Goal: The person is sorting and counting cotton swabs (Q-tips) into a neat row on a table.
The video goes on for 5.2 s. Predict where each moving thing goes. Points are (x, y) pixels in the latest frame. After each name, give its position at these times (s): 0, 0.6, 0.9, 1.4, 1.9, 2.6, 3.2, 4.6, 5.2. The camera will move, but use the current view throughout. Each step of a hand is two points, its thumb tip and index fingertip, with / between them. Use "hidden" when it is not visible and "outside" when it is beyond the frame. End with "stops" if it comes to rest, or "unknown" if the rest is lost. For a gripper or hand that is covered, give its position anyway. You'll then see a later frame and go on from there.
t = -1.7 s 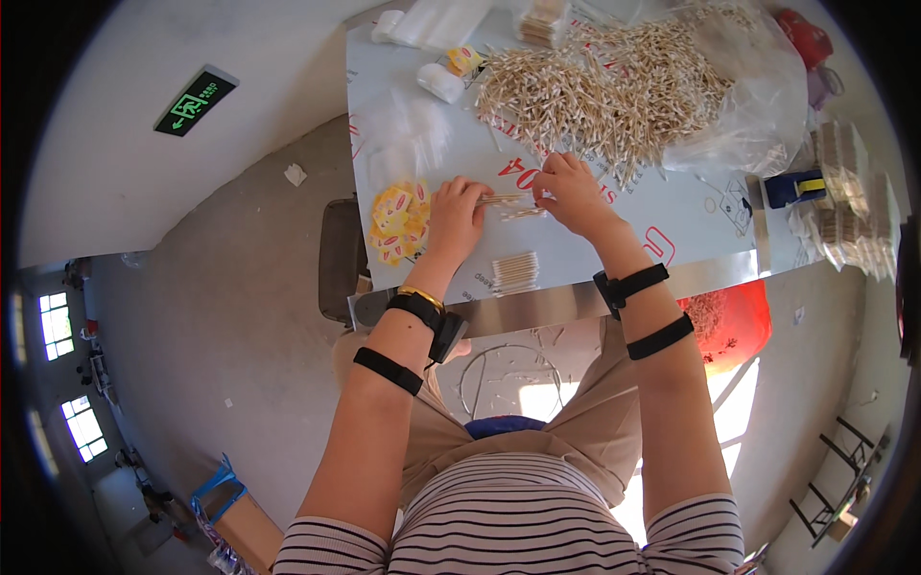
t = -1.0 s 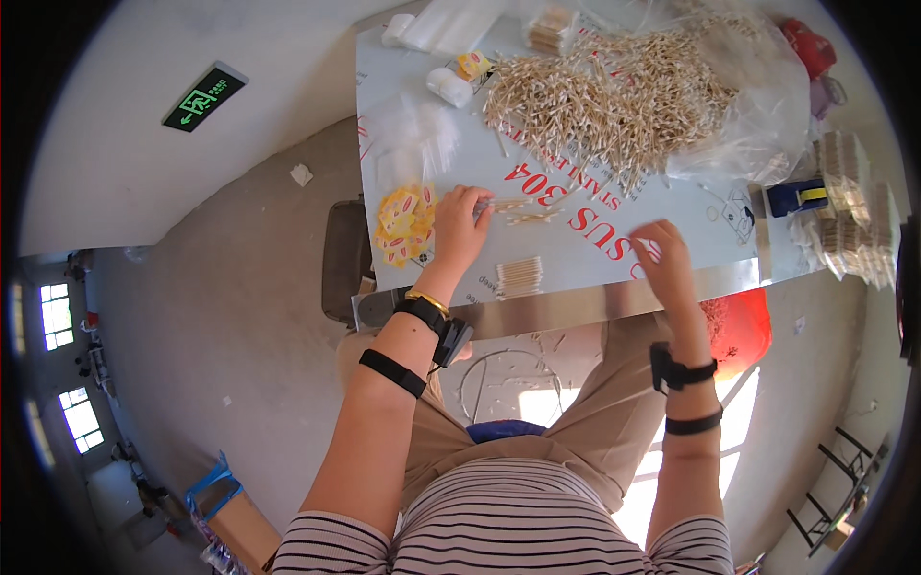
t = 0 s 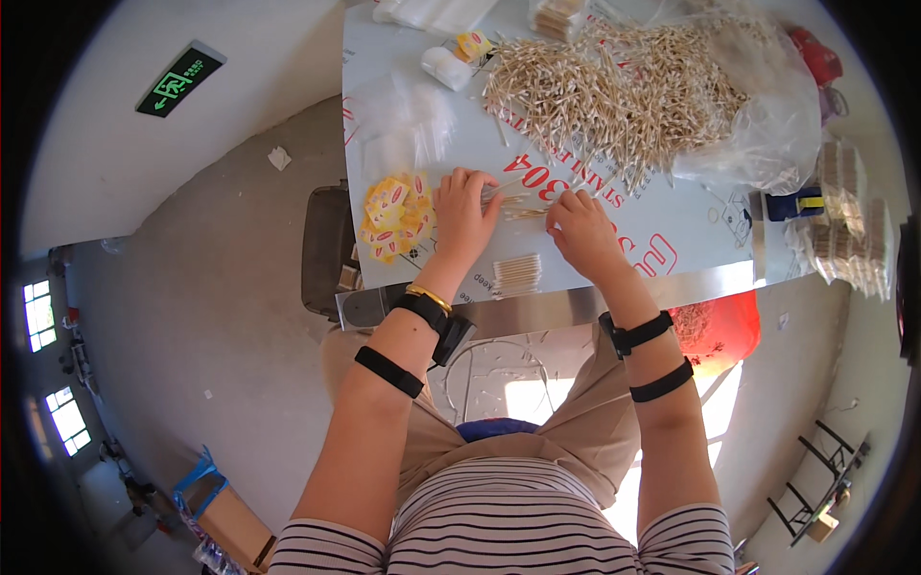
small loose bunch of cotton swabs: (517, 204) (520, 204) (519, 210) (509, 226) (492, 229) (499, 227) (497, 228) (506, 223) (506, 223)
wooden cotton swab: hidden hidden hidden hidden hidden hidden hidden (511, 248) (521, 275)
left hand: (498, 196)/(493, 187) (497, 189)/(494, 186) (497, 197)/(495, 194) (487, 222)/(487, 217) (465, 252)/(463, 227) (476, 261)/(476, 234) (475, 265)/(476, 239) (498, 255)/(494, 249) (501, 281)/(492, 277)
right hand: (556, 228)/(556, 225) (558, 211)/(556, 200) (549, 211)/(546, 206) (533, 232)/(530, 227) (516, 236)/(517, 232) (522, 240)/(521, 233) (522, 239)/(523, 238) (540, 233)/(543, 225) (544, 275)/(547, 268)

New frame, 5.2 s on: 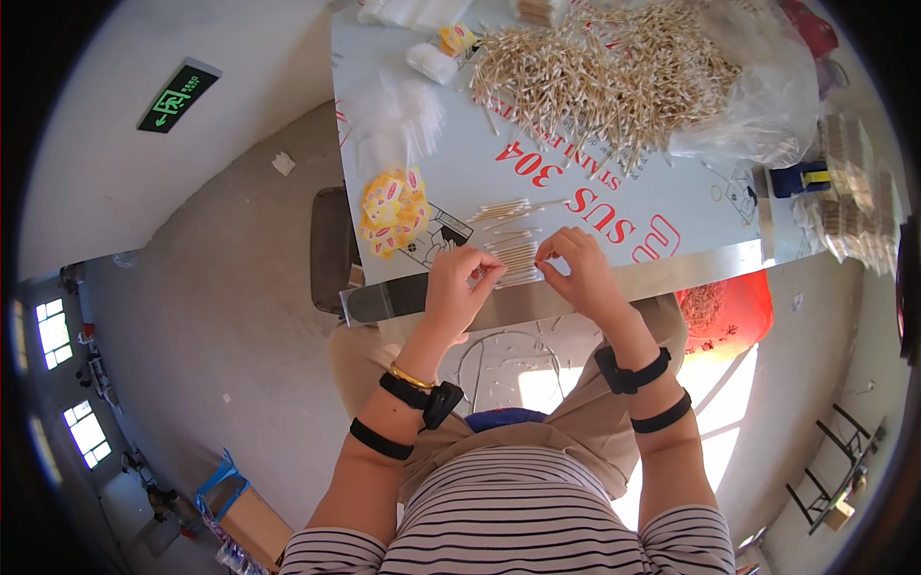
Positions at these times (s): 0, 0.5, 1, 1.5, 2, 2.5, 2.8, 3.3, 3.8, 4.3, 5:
wooden cotton swab: (520, 263) (516, 325) (527, 353) (525, 376) (522, 366) (559, 236) (532, 211) hidden hidden hidden hidden
left hand: (500, 270)/(491, 267) (500, 335)/(494, 330) (501, 365)/(496, 361) (502, 385)/(497, 379) (505, 369)/(500, 370) (512, 288)/(501, 261) (489, 262)/(480, 240) (483, 249)/(482, 241) (477, 242)/(474, 240) (469, 248)/(466, 240) (492, 234)/(495, 222)
right hand: (543, 262)/(546, 255) (535, 322)/(537, 317) (551, 358)/(545, 339) (556, 372)/(546, 360) (548, 370)/(540, 361) (577, 241)/(576, 236) (547, 219)/(544, 212) (544, 229)/(542, 223) (540, 233)/(536, 223) (519, 234)/(516, 225) (564, 231)/(564, 221)

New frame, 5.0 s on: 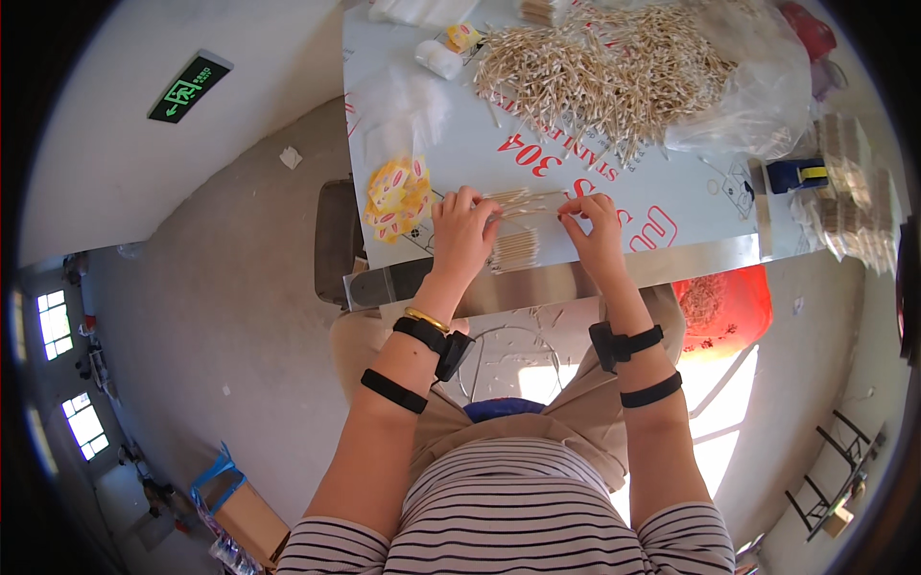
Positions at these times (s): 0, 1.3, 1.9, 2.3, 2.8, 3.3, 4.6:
wooden cotton swab: (541, 213) (492, 368) (699, 348) hidden hidden hidden hidden
left hand: (494, 223)/(497, 211) (475, 374)/(477, 371) (535, 422)/(529, 380) (527, 403)/(525, 376) (500, 302)/(488, 276) (488, 247)/(475, 210) (482, 346)/(468, 323)
right hand: (564, 220)/(564, 210) (519, 371)/(516, 369) (689, 349)/(695, 342) (690, 343)/(703, 328) (549, 283)/(550, 259) (505, 205)/(506, 203) (593, 264)/(584, 266)

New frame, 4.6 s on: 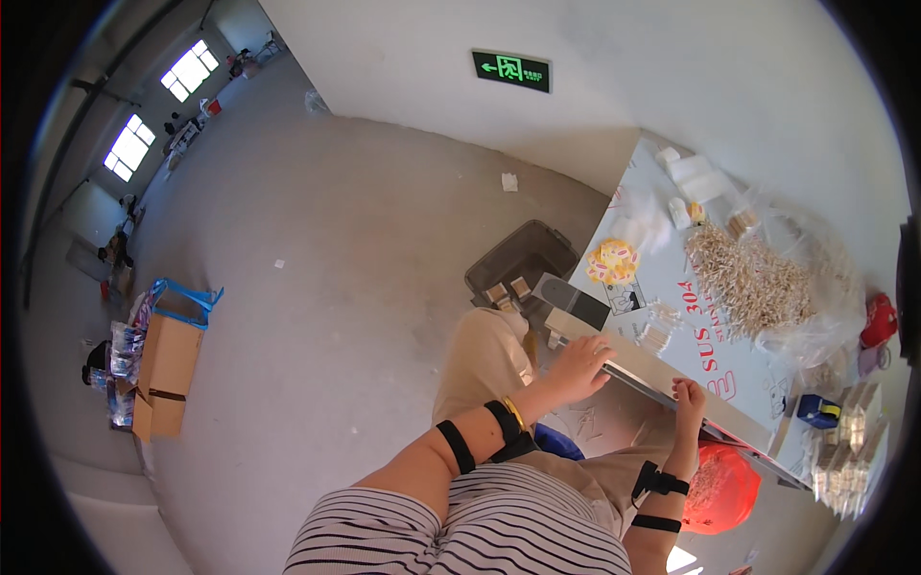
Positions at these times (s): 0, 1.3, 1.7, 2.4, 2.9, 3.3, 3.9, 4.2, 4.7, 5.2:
left hand: (604, 376)/(611, 353) (601, 382)/(608, 364) (631, 341)/(637, 327) (646, 315)/(652, 305) (648, 311)/(652, 302) (633, 321)/(637, 310) (629, 323)/(633, 313) (633, 321)/(635, 315) (634, 318)/(634, 311) (643, 331)/(640, 330)
right hand: (681, 382)/(673, 382) (681, 373)/(679, 370) (690, 340)/(693, 336) (684, 341)/(687, 337) (676, 330)/(678, 325) (677, 329)/(679, 324) (668, 327)/(670, 322) (667, 324)/(667, 321) (668, 327)/(670, 320) (655, 342)/(658, 335)

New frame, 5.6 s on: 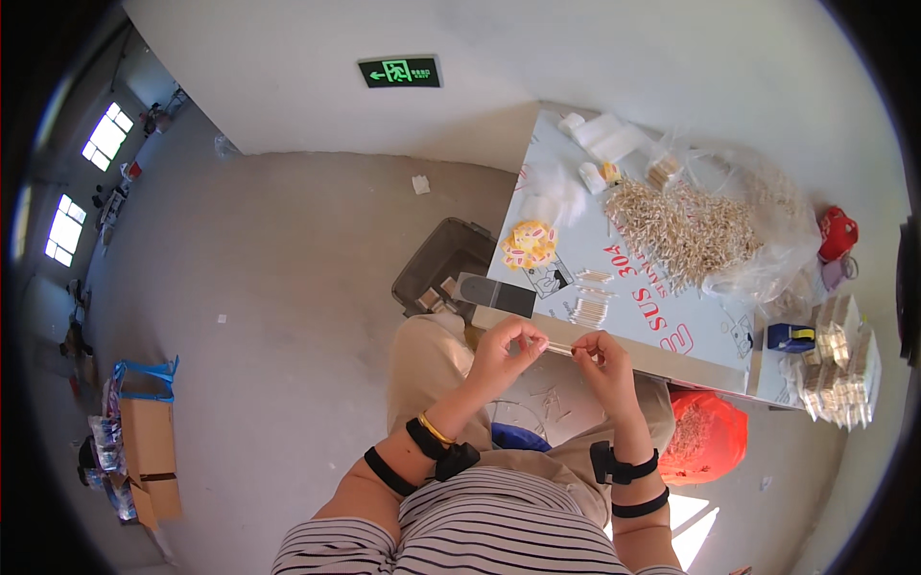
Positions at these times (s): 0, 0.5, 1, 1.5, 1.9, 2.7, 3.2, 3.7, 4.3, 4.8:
wooden cotton swab: (560, 348) (568, 372) (560, 370) (607, 297) (592, 274) hidden hidden hidden hidden hidden
left hand: (543, 344)/(539, 342) (551, 372)/(547, 365) (556, 377)/(555, 363) (551, 379)/(551, 356) (561, 349)/(561, 333) (576, 329)/(580, 304) (574, 308)/(574, 279) (567, 327)/(569, 299) (573, 317)/(575, 291) (581, 310)/(583, 284)
right hand: (576, 352)/(577, 349) (580, 380)/(579, 374) (575, 378)/(574, 372) (615, 298)/(618, 293) (605, 276)/(601, 272) (608, 296)/(612, 292) (638, 313)/(642, 310) (612, 299)/(616, 296) (605, 295)/(609, 296) (604, 296)/(608, 295)

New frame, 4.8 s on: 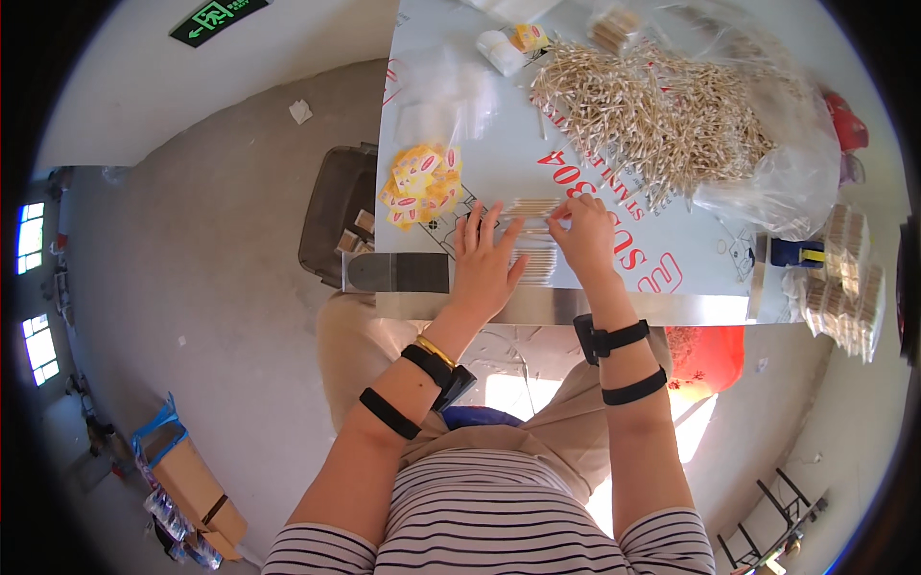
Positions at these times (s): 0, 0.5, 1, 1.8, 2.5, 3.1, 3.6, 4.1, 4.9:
wooden cotton swab: (541, 223) (549, 231) (702, 333) hidden hidden hidden hidden hidden hidden
wooden cotton swab: hidden hidden (524, 228) (516, 220) (536, 327) (520, 420) (514, 420) (668, 369) hidden
left hand: (522, 255)/(519, 218) (522, 255)/(517, 218) (479, 267)/(467, 231) (495, 227)/(496, 212) (502, 332)/(499, 334) (494, 424)/(489, 425) (494, 423)/(493, 417) (514, 413)/(510, 385) (516, 315)/(514, 293)
right hand: (553, 222)/(559, 220) (568, 231)/(575, 230) (689, 329)/(692, 331) (670, 384)/(668, 387) (560, 332)/(558, 316) (528, 418)/(522, 411) (532, 425)/(528, 420) (680, 369)/(676, 367) (621, 286)/(625, 276)

